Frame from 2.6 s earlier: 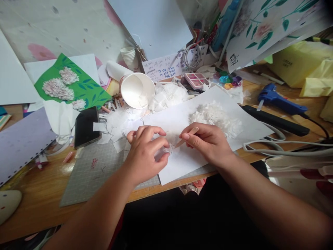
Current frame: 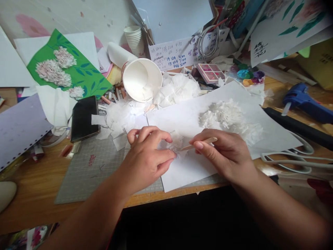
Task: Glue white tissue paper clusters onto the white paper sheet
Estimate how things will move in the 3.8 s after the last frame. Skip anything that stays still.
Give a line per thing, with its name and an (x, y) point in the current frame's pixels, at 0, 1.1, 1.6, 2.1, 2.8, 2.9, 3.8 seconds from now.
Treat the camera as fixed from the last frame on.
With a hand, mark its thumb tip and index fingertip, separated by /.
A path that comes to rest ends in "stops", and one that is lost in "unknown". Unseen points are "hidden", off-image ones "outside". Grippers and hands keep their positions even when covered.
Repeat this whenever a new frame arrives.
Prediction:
wooden craft stick: (199, 143) (208, 136) (213, 133) (210, 141) (191, 146) (208, 131) (211, 127)
small white tissue piece: hidden hidden hidden (182, 152) (180, 150) (188, 142) (191, 136)
left hand: (169, 154)/(173, 161) (120, 115)/(121, 118) (149, 128)/(150, 131) (175, 152)/(176, 158) (170, 151)/(175, 148) (171, 153)/(176, 149) (172, 150)/(178, 154)
right hand: (196, 145)/(195, 151) (206, 132)/(207, 145) (211, 131)/(211, 143) (205, 138)/(207, 149) (189, 140)/(192, 149) (205, 127)/(208, 139) (208, 121)/(210, 132)

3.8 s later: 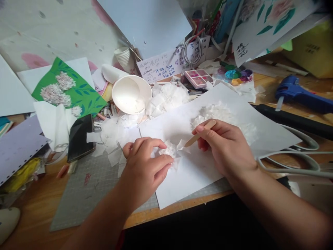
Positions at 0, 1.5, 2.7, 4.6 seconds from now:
wooden craft stick: (200, 133) (184, 143) (187, 144) (194, 152)
blue hot glue gun: (303, 96) (303, 96) (303, 96) outside
small white tissue piece: (181, 145) (173, 160) (172, 163) hidden
left hand: (165, 160)/(172, 164) (166, 165)/(170, 157) (163, 168)/(167, 160) (163, 183)/(171, 169)
right hand: (197, 128)/(200, 139) (180, 143)/(182, 151) (184, 140)/(192, 149) (298, 92)/(292, 95)

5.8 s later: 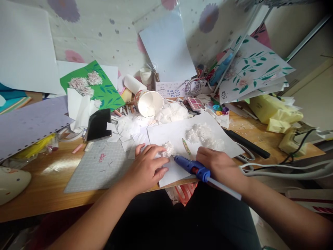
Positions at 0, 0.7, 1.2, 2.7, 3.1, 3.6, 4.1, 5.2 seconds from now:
wooden craft stick: (187, 149) (187, 149) (187, 149) (240, 93) (179, 111) (174, 119) hidden (195, 143)
blue hot glue gun: (194, 167) (239, 128) (260, 127) hidden (249, 131) stops
small white tissue piece: hidden hidden hidden (131, 129) (156, 128) (168, 132) (174, 156) hidden
left hand: (165, 167)/(169, 164) (156, 158)/(161, 156) (134, 145)/(136, 142) (131, 129)/(131, 134) (157, 126)/(158, 128) (166, 131)/(163, 132) (171, 152)/(172, 155) (125, 122)/(126, 122)
right hand: (199, 167)/(202, 170) (236, 135)/(235, 127) (263, 127)/(266, 128) (216, 107)/(219, 98) (177, 114)/(174, 114) (171, 129)/(173, 124) (197, 147)/(194, 142) (196, 142)/(195, 148)

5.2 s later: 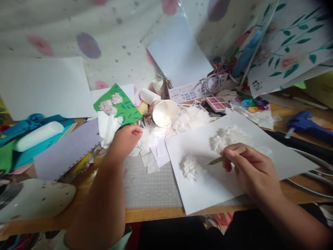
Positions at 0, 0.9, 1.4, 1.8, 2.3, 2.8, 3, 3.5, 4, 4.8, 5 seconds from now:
wooden craft stick: (225, 157) (229, 153) (221, 169) (206, 169) (222, 161) (214, 168) (208, 170) (219, 163) (260, 185) (252, 181) (253, 182)
small white tissue piece: hidden (168, 140) (199, 169) (197, 167) (199, 167) (199, 172) (196, 173) (207, 171) (231, 189) (224, 181) (225, 182)
left hand: (142, 135)/(143, 135) (168, 145)/(169, 148) (192, 170)/(192, 177) (189, 169)/(189, 172) (179, 155)/(182, 154) (184, 161)/(188, 157) (184, 161)/(187, 158) (181, 170)/(187, 158) (184, 160)/(187, 158) (193, 170)/(195, 170) (191, 168)/(195, 172)
right hand: (226, 155)/(226, 163) (232, 151)/(232, 159) (222, 169)/(219, 173) (205, 173)/(205, 174) (220, 158)/(220, 167) (215, 168)/(212, 172) (206, 171)/(203, 173) (231, 160)/(229, 169) (272, 183)/(267, 190) (252, 182)/(248, 180) (251, 183)/(248, 179)

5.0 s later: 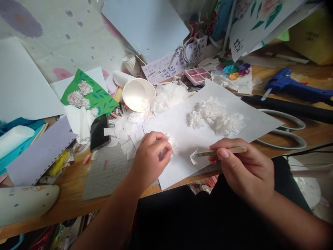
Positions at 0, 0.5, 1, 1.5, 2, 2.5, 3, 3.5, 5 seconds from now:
wooden craft stick: (220, 152) (209, 148) (207, 146) (191, 154) (181, 151) (248, 166) hidden hidden hidden
white paper sheet with tissue clusters: (202, 131) (202, 131) (202, 131) (202, 131) (202, 131) (202, 131) (194, 144) (189, 159) (127, 127)
small white tissue piece: (194, 157) (185, 153) (185, 151) (172, 153) (171, 154) hidden hidden hidden hidden
left hand: (167, 149)/(170, 153) (164, 149)/(166, 153) (166, 152)/(169, 155) (163, 151)/(167, 152) (163, 153)/(170, 150) (139, 141)/(142, 137) (150, 132)/(152, 123) (140, 128)/(144, 130) (89, 167)/(98, 164)
right hand: (219, 153)/(214, 150) (208, 150)/(204, 148) (206, 149)/(202, 148) (187, 157)/(181, 155) (180, 152)/(178, 153) (252, 150)/(251, 166) (249, 148)/(235, 136) (238, 150)/(225, 141) outside

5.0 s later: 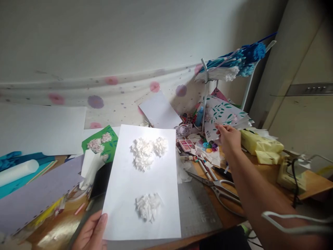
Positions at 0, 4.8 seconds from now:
white paper sheet with tissue clusters: (144, 181) (184, 215)

